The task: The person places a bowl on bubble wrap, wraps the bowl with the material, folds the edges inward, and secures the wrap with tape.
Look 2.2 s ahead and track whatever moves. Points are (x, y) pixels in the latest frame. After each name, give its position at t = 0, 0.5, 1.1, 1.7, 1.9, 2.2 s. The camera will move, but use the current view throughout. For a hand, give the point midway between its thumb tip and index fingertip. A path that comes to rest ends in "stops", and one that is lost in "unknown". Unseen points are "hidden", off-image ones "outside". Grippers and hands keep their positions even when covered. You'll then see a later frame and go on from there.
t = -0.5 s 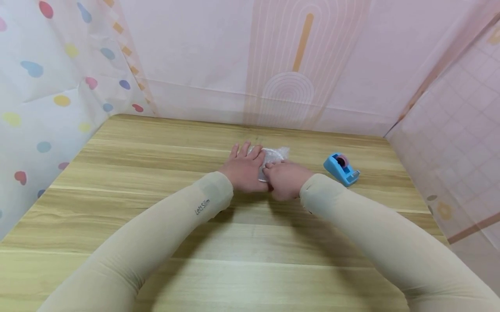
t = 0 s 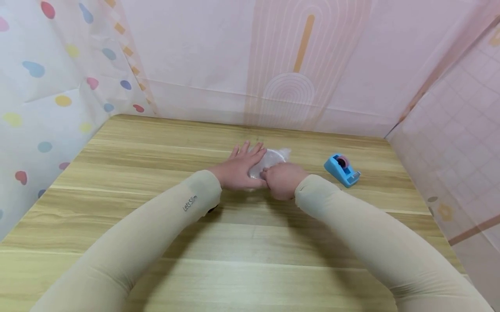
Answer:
left hand: (256, 163) (230, 144) (219, 148) (217, 149) unknown

